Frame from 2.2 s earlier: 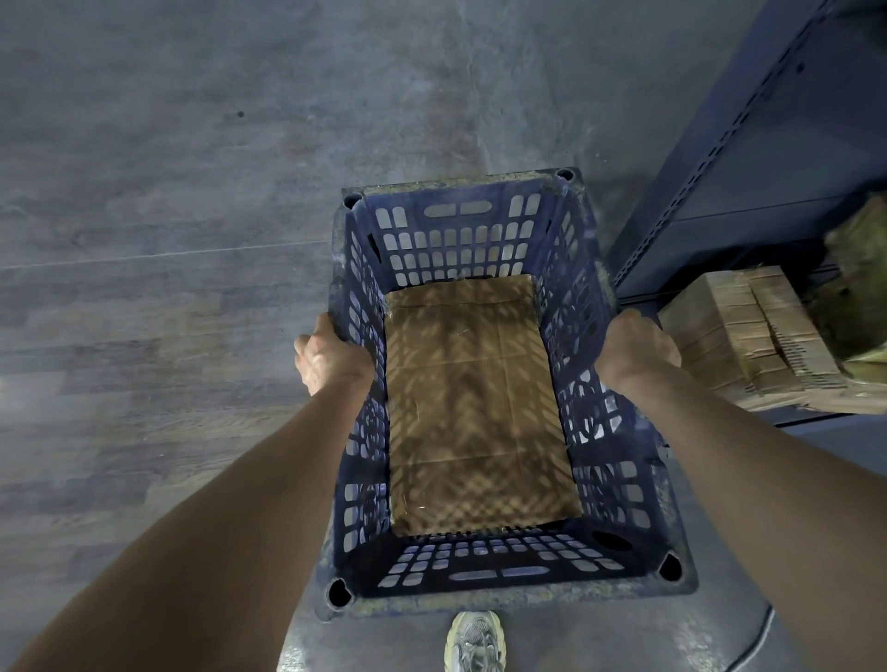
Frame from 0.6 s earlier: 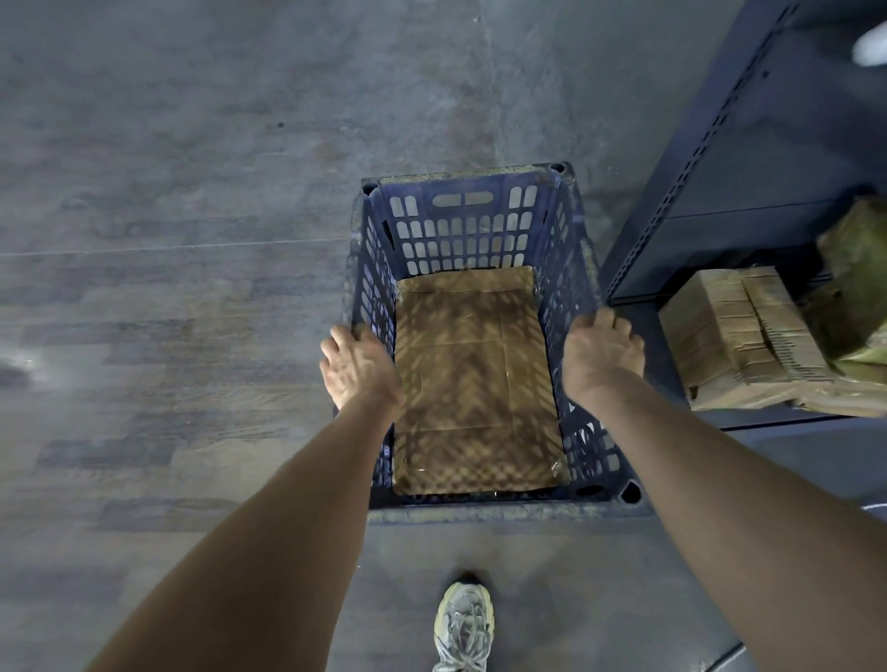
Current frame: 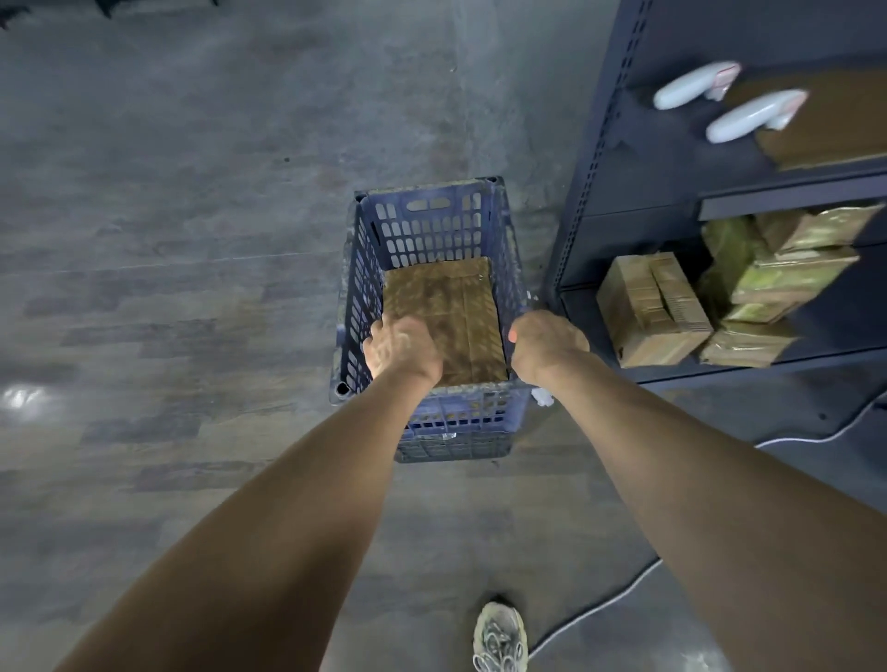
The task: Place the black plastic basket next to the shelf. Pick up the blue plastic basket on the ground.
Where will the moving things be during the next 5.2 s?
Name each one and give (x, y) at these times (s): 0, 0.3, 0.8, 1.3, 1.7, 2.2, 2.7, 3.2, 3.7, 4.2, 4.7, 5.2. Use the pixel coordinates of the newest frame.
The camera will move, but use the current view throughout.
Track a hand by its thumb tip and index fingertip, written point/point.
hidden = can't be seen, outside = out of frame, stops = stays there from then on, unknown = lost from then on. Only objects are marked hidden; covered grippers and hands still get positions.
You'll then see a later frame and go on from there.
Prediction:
left hand: (411, 354)/(415, 326) (461, 439)/(466, 391) outside unknown
right hand: (534, 358)/(519, 349) (590, 459)/(583, 422) outside unknown

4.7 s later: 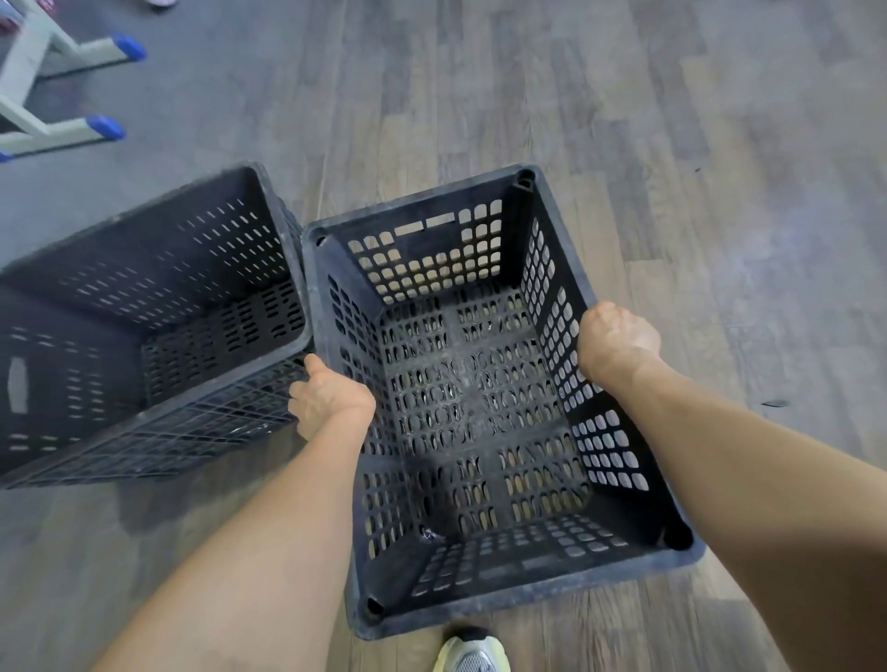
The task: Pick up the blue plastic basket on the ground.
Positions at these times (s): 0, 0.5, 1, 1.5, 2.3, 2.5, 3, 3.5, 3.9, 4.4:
black perforated plastic basket: (478, 402) (494, 402) (459, 436) hidden hidden hidden hidden hidden hidden hidden
left hand: (351, 393)/(306, 361) (340, 381)/(307, 355) (50, 329)/(16, 279) unknown
right hand: (602, 345)/(606, 323) (648, 337)/(638, 321) outside unknown

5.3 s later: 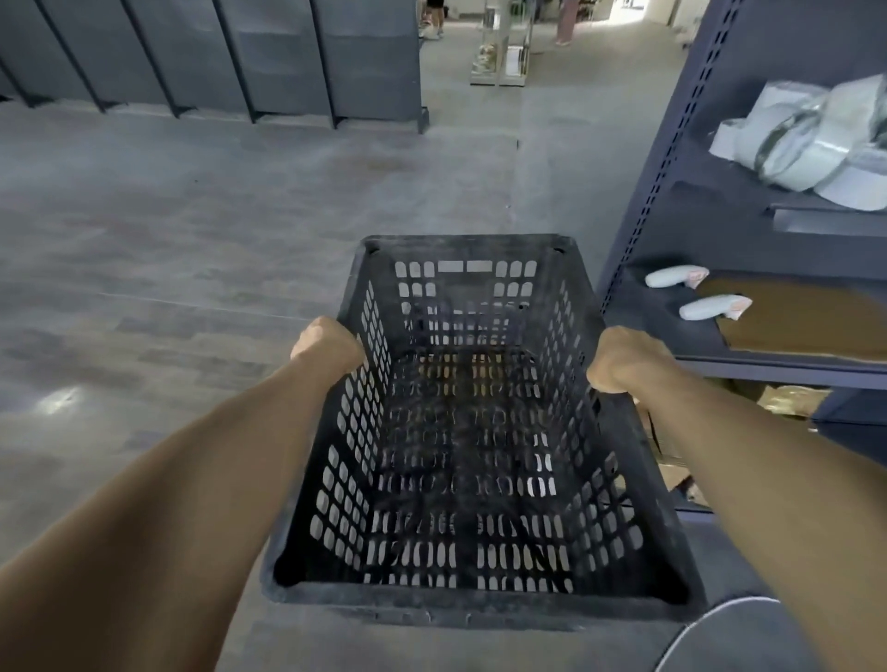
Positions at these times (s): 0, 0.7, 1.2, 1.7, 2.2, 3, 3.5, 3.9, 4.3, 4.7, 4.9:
black perforated plastic basket: (471, 430) (457, 344) (456, 331) (458, 330) (459, 332) (460, 333) (451, 321) (453, 334) stops
left hand: (344, 351)/(337, 350) (367, 280)/(367, 280) (369, 269)/(370, 268) (372, 269)/(373, 267) (374, 269)/(374, 268) (378, 283)/(380, 256) (457, 359)/(448, 376) (424, 382)/(420, 376) (421, 378)/(412, 366) (430, 374)/(424, 358) (428, 374)/(421, 360)
right hand: (612, 374)/(610, 374) (558, 306)/(562, 303) (552, 294)/(554, 292) (553, 291)/(557, 289) (552, 298)/(557, 295) (546, 314)/(566, 282) (448, 366)/(470, 386) (496, 395)/(490, 385) (490, 378)/(486, 373) stops

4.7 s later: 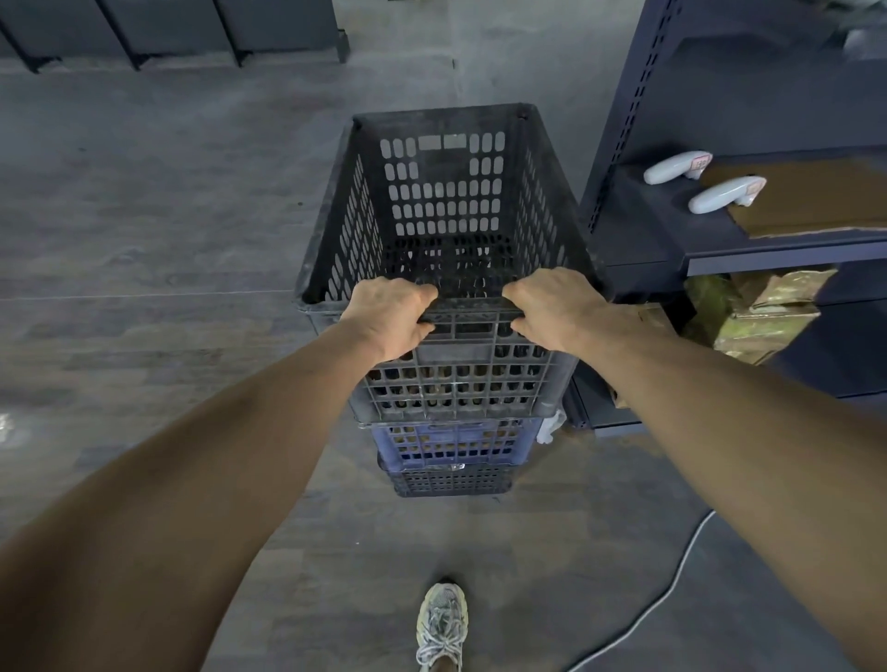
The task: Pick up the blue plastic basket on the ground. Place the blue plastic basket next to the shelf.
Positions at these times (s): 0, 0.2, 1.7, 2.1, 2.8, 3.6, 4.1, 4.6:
left hand: (437, 314)/(425, 296) (435, 315)/(421, 299) (631, 355)/(632, 319) outside unknown
right hand: (516, 313)/(513, 297) (514, 312)/(508, 295) (737, 389)/(724, 345) outside unknown

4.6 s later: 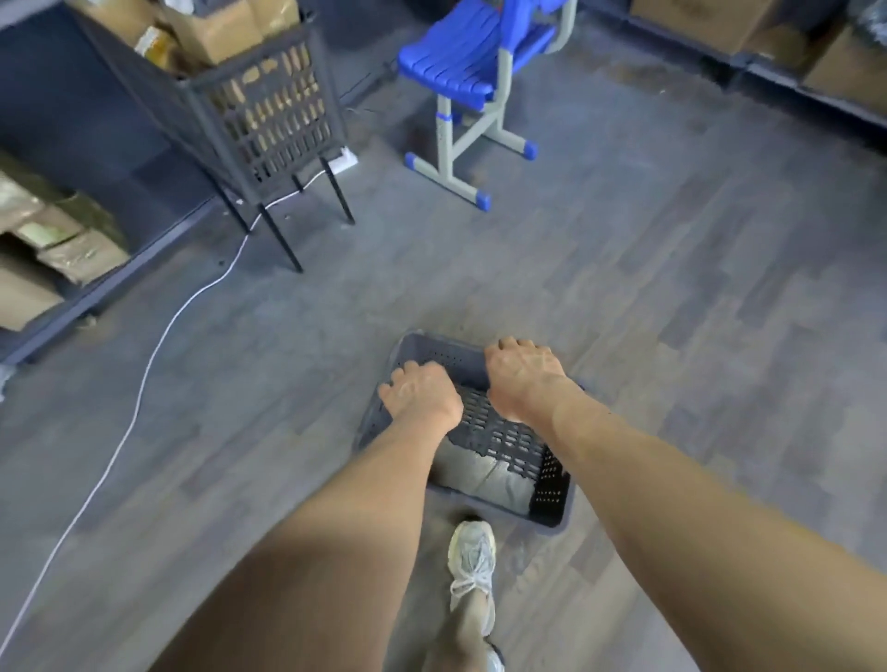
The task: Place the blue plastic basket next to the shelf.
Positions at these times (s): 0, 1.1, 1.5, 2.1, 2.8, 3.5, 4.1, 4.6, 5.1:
dark plastic basket with broken bottom: (478, 436) (478, 436) (478, 436) (485, 433) (486, 437) (491, 443) (477, 458) (451, 464) (291, 521)
left hand: (451, 392)/(428, 376) (490, 428)/(461, 446) (475, 449)/(453, 469) (460, 471)/(424, 489) (449, 490)/(406, 483) (446, 495)/(401, 484) (413, 533)/(344, 522) (337, 620)/(204, 642) outside
right hand: (501, 382)/(495, 349) (521, 382)/(497, 359) (518, 383)/(499, 358) (510, 375)/(496, 351) (521, 384)/(503, 358) (524, 385)/(520, 370) (532, 360)/(516, 348) (509, 297)/(495, 311) (275, 301)/(265, 311)

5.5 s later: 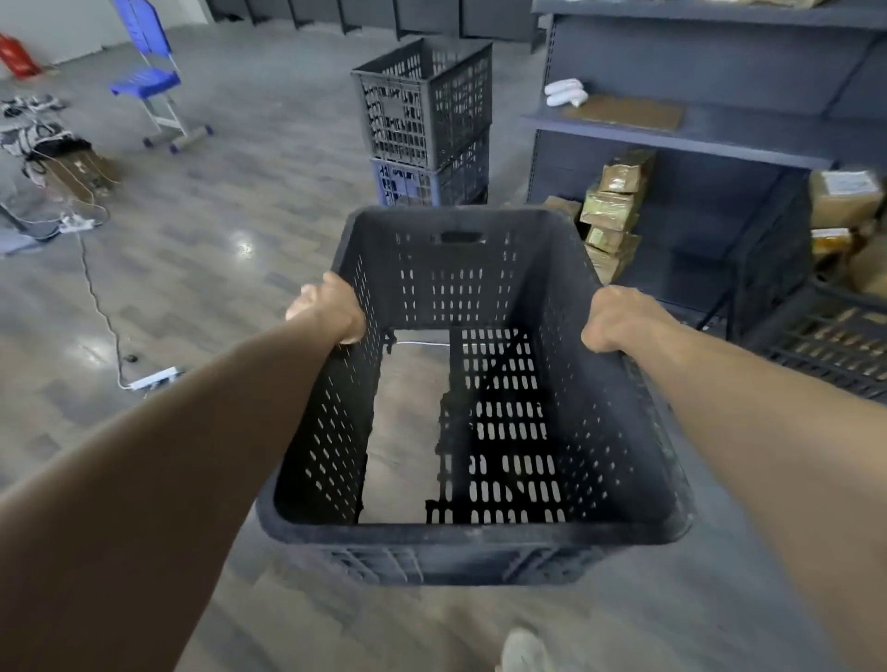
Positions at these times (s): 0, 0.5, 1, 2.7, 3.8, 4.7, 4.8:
dark plastic basket with broken bottom: (471, 402) (427, 237) (374, 149) outside outside stops
left hand: (339, 325)/(322, 288) (304, 180)/(285, 164) (265, 93)/(261, 92) outside outside stops
right hand: (608, 337)/(604, 332) (523, 165)/(524, 155) (455, 82)/(457, 76) outside outside outside outside

